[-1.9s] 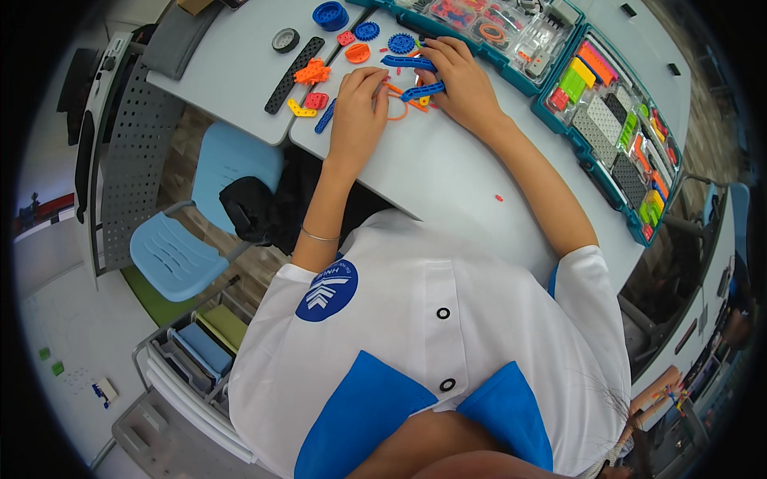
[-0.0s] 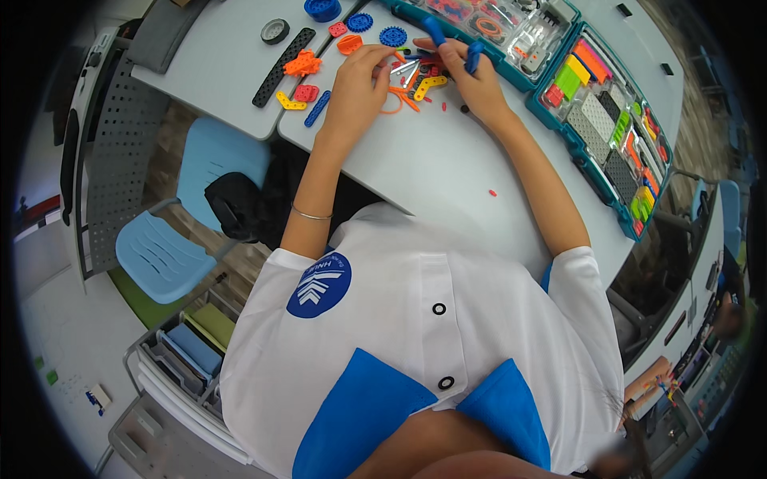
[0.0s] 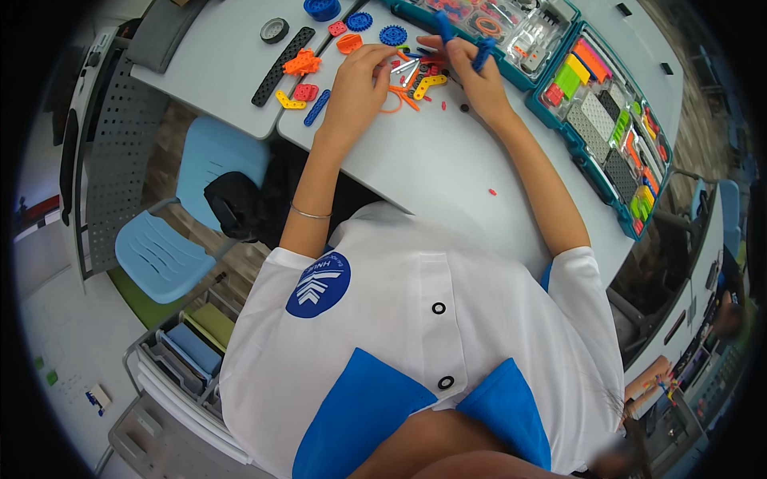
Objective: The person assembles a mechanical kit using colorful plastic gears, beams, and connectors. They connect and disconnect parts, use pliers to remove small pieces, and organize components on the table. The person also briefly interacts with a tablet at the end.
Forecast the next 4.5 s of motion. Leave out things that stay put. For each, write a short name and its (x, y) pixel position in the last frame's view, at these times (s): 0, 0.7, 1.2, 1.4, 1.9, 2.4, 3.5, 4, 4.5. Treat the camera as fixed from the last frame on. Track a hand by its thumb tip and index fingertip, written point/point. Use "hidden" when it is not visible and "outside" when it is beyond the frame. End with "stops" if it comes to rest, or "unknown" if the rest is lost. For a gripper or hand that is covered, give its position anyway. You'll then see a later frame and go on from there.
blue-handled pliers: (465, 46) (501, 173) (444, 86) (470, 66) (495, 76) (477, 83) (471, 75) (464, 87) (475, 84)
yellow angled beam: (427, 83) (427, 83) (427, 83) (427, 83) (406, 65) (407, 65) (410, 73) (420, 88) (379, 114)
left hand: (389, 66)/(397, 50) (378, 104)/(377, 90) (378, 90)/(375, 78) (389, 85)/(382, 71) (417, 79)/(400, 64) (416, 78)/(421, 73) (417, 86)/(425, 77) (422, 106)/(429, 88) (384, 133)/(399, 117)
right hand: (447, 48)/(428, 46) (482, 167)/(494, 163) (432, 81)/(443, 72) (452, 67)/(463, 55) (456, 73)/(472, 58) (445, 89)/(464, 55) (508, 42)/(500, 60) (490, 46)/(480, 76) (502, 45)/(487, 72)

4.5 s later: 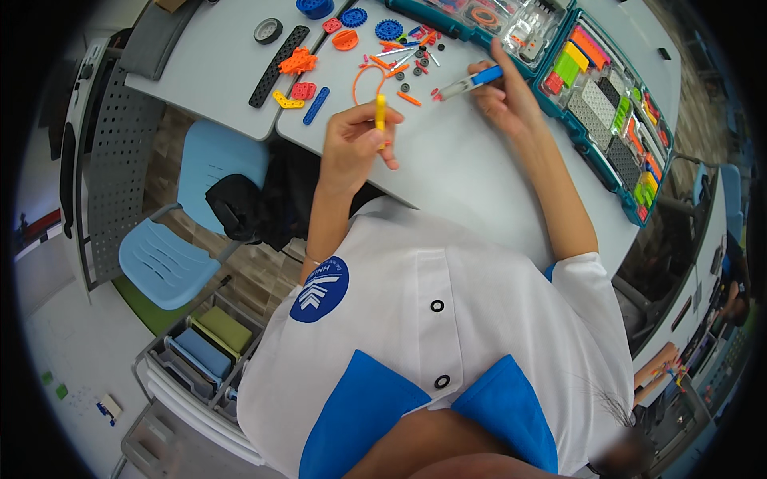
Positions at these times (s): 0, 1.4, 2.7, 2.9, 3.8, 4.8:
blue-handled pliers: (475, 80) (454, 83) (460, 81) (461, 85) (468, 86) (462, 81)
yellow angled beam: (381, 115) (374, 85) (360, 97) (392, 92) (404, 96) (385, 108)
left hand: (385, 133)/(399, 116) (384, 89)/(392, 73) (375, 100)/(374, 87) (408, 94)/(409, 92) (420, 95)/(417, 85) (399, 103)/(383, 102)
right hand: (500, 40)/(486, 68) (485, 60)/(480, 63) (506, 44)/(487, 65) (507, 51)/(488, 68) (505, 67)/(497, 69) (479, 106)/(479, 89)

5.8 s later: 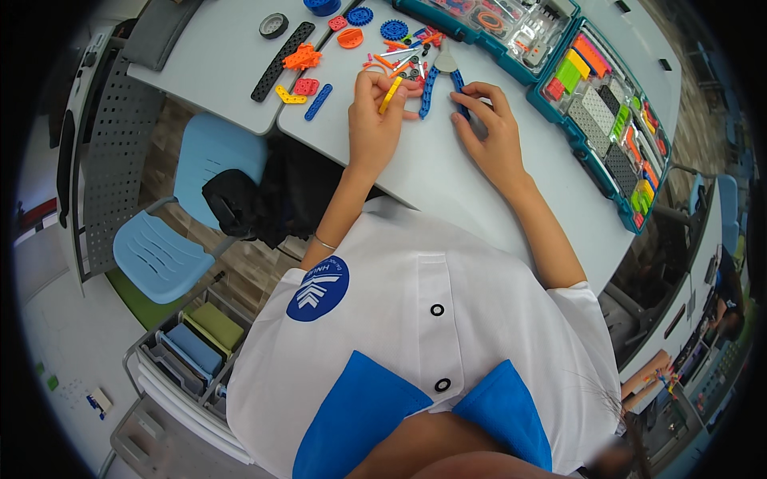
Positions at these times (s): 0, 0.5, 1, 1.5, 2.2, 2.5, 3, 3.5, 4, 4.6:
blue-handled pliers: (445, 75) (439, 73) (438, 73) (438, 73) (435, 101) (439, 108) (440, 116) stops
yellow angled beam: (391, 95) (256, 100) (283, 85) stops
left hand: (403, 86)/(393, 86) (269, 95)/(260, 98) (295, 81)/(270, 82) (282, 112)/(272, 105) (416, 124)/(405, 106) (387, 109)/(376, 95) (374, 106)/(364, 106) (233, 38)/(230, 34) outside outside
right hand: (458, 117)/(455, 97) (455, 122)/(451, 104) (457, 119)/(452, 104) (448, 128)/(446, 112) (436, 143)/(436, 134) (431, 138)/(432, 130) (429, 54)/(428, 34) (416, 59)/(418, 39) (414, 67)/(415, 49) (418, 68)/(419, 52)

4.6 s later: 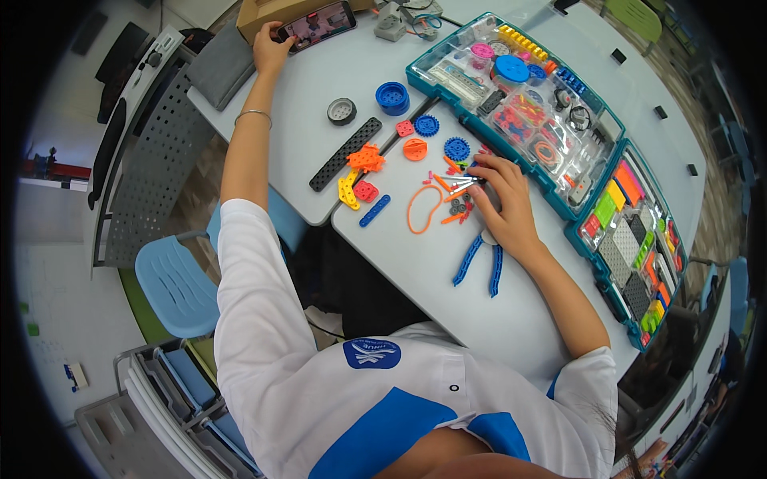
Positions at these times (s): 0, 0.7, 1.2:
left hand: (294, 36)/(278, 24) (285, 25)/(287, 31) (279, 28)/(283, 32)

